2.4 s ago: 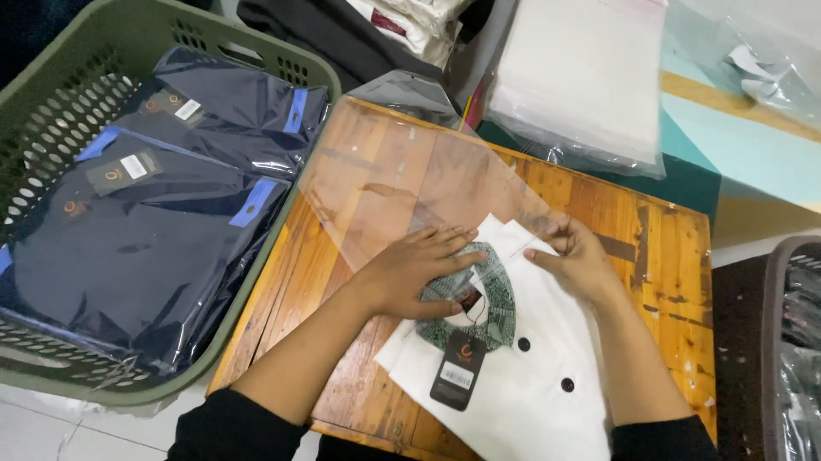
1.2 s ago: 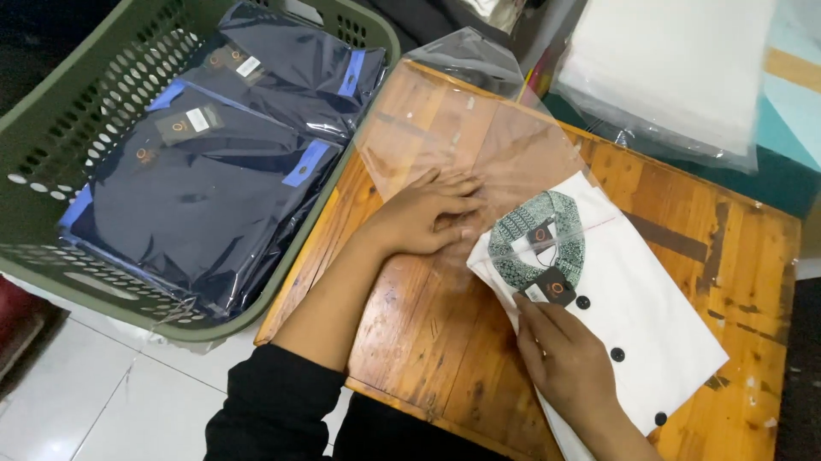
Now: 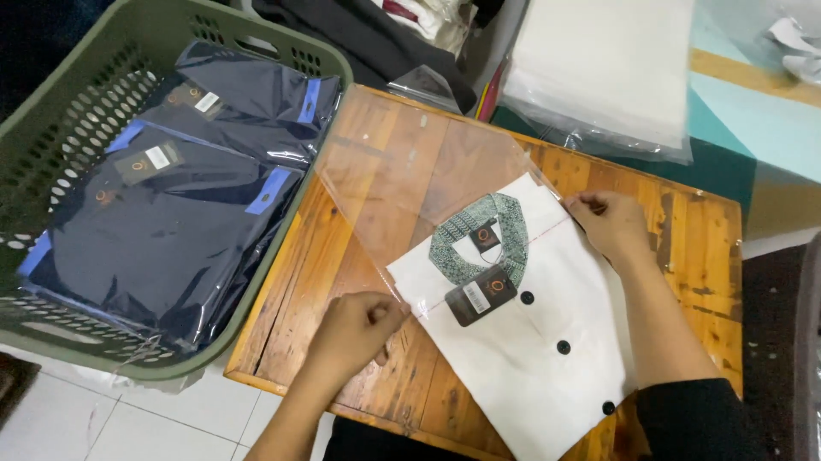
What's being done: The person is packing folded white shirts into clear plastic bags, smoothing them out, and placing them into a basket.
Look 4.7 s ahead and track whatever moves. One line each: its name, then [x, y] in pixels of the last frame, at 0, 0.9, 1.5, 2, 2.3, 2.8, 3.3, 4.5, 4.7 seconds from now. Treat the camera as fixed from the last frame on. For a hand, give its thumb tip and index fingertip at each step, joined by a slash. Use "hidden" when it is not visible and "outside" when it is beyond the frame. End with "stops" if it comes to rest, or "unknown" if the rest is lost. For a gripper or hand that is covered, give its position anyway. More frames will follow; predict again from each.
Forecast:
folded white shirt with green collar: [539, 320] [545, 325] [537, 341] [491, 358] [494, 353] [496, 378] [501, 360] [501, 371] [501, 377]
clear plastic bag: [443, 199] [463, 227] [529, 225] [526, 240] [522, 237] [508, 302] [507, 315] [507, 338] [505, 347]
left hand: [399, 309]/[398, 321] [433, 347]/[432, 364] [435, 287]/[429, 299] [411, 267]/[406, 281] [408, 292]/[401, 303] [388, 404]/[369, 423] [393, 356]/[390, 371] [395, 388]/[382, 402] [397, 383]/[392, 392]
right hand: [571, 201]/[574, 200] [601, 242]/[597, 253] [623, 320]/[615, 313] [602, 345]/[592, 342] [605, 345]/[596, 344] [603, 429]/[596, 427] [609, 401]/[596, 405] [612, 449]/[602, 446] [612, 453]/[602, 445]

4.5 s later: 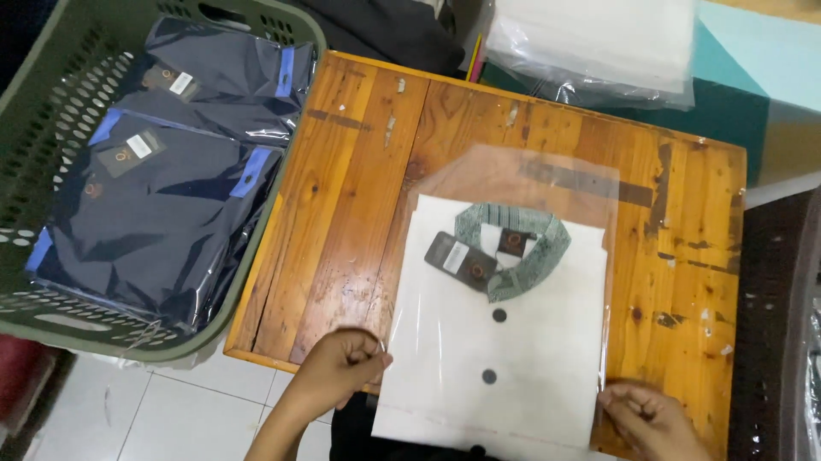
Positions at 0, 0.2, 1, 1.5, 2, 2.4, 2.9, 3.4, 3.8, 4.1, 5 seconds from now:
folded white shirt with green collar: [495, 333] [494, 338] [513, 231] [513, 216] [517, 228] [516, 231] [514, 249] [511, 256] [509, 258] [535, 239] [509, 201]
clear plastic bag: [500, 301] [498, 310] [513, 243] [513, 222] [516, 242] [516, 244] [513, 262] [509, 270] [507, 271] [536, 252] [509, 204]
left hand: [389, 354]/[377, 368] [390, 350]/[386, 359] [399, 302]/[393, 315] [405, 273]/[393, 288] [478, 293]/[480, 235] [475, 306]/[473, 247] [506, 209]/[495, 149] [468, 172]/[474, 147] [487, 155]/[493, 132] [491, 133]/[494, 123] [493, 303]/[514, 233]
right hand: [607, 400]/[598, 398] [607, 403]/[598, 397] [617, 354]/[605, 349] [624, 323]/[613, 330] [532, 298]/[557, 249] [520, 306]/[541, 257] [540, 183]/[558, 145] [611, 204]/[615, 185] [602, 320]/[621, 314] [667, 286]/[658, 284] [641, 223]/[630, 192]

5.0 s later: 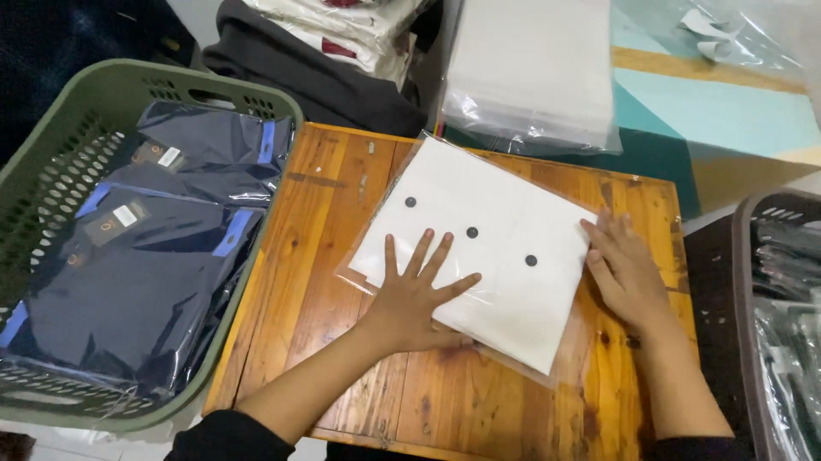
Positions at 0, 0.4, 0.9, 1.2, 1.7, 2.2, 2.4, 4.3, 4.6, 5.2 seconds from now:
left hand: [470, 340]/[481, 271] [399, 268]/[432, 222] [413, 404]/[423, 348] [406, 422]/[422, 391] [391, 423]/[423, 385] [393, 420]/[426, 384] [392, 418]/[426, 383] [370, 386]/[373, 383] [370, 383]/[373, 378] [382, 383]/[385, 362]
right hand: [593, 253]/[581, 227] [563, 357]/[558, 320] [601, 353]/[588, 317] [473, 432]/[467, 388] [428, 429]/[421, 400] [430, 409]/[430, 397] [428, 407]/[428, 402] unknown

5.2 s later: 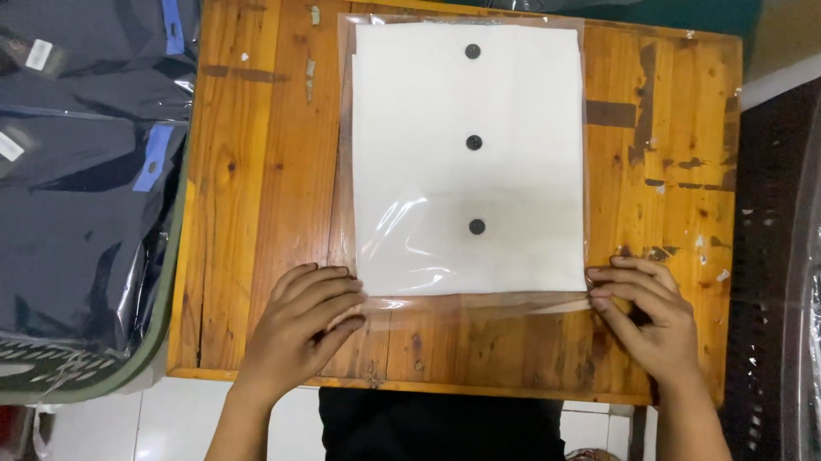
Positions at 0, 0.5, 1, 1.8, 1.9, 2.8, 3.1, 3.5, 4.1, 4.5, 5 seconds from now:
left hand: [363, 322]/[363, 299] [351, 302]/[356, 298] [350, 302]/[351, 300] [352, 280]/[346, 282] [352, 279]/[345, 282] [347, 275]/[335, 277] [337, 275]/[327, 277] [353, 277]/[337, 247] [408, 249]/[392, 194] [380, 242]/[347, 185] [364, 232]/[345, 194]
right hand: [594, 301]/[594, 294] [595, 309]/[588, 306] [590, 306]/[583, 300] [590, 281]/[583, 282] [590, 280]/[585, 281] [583, 277]/[593, 293] [580, 278]/[597, 279] [604, 261]/[611, 248] [506, 259]/[508, 208] [499, 279]/[506, 232] [438, 299]/[444, 247]

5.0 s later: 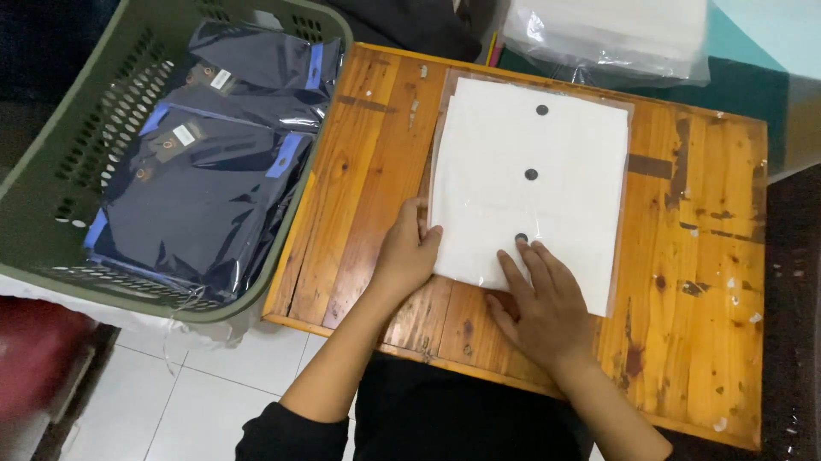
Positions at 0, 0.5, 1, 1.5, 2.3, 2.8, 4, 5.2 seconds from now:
folded white shirt with green collar: [529, 192] [456, 222] [427, 229] [420, 228] [421, 263] [395, 248] [188, 185] [204, 180]
clear plastic bag: [527, 190] [456, 222] [427, 229] [420, 228] [421, 263] [394, 248] [188, 184] [203, 180]
left hand: [437, 233]/[424, 203] [372, 278]/[390, 241] [276, 226]/[271, 192] [317, 208]/[311, 195] [353, 204]/[327, 172] [304, 196]/[300, 200] [170, 172]/[125, 153] [171, 194]/[141, 198]
right hand: [490, 299]/[502, 253] [486, 302]/[460, 264] [539, 251]/[494, 225] [487, 225]/[496, 202] [485, 257]/[500, 199] [455, 360]/[421, 306] [242, 275]/[241, 254] [246, 245]/[265, 235]

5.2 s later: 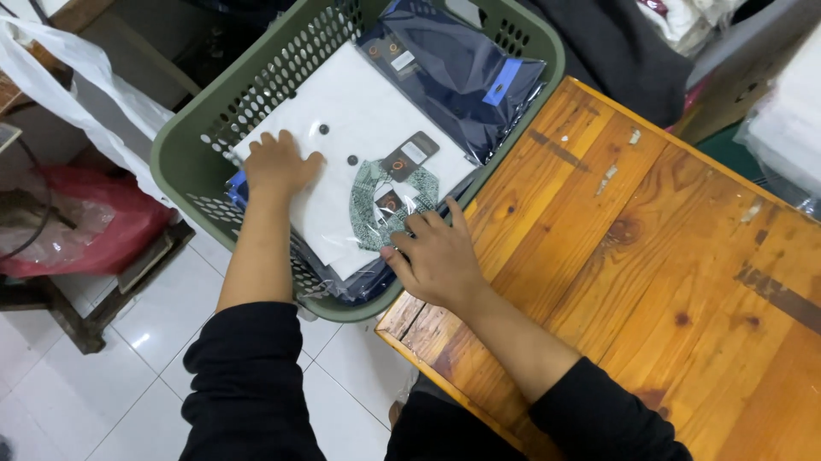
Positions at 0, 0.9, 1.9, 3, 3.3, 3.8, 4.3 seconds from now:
folded white shirt with green collar: [355, 159] [354, 172] [411, 183] stops
clear plastic bag: [355, 159] [355, 172] [424, 188] stops
left hand: [316, 157]/[286, 149] [337, 157]/[292, 123] [537, 287]/[555, 230] [535, 290]/[552, 230] [534, 291]/[551, 230] [535, 291]/[550, 231] [558, 280]/[550, 231]
right hand: [383, 250]/[397, 242] [372, 321]/[374, 267] outside outside outside outside outside

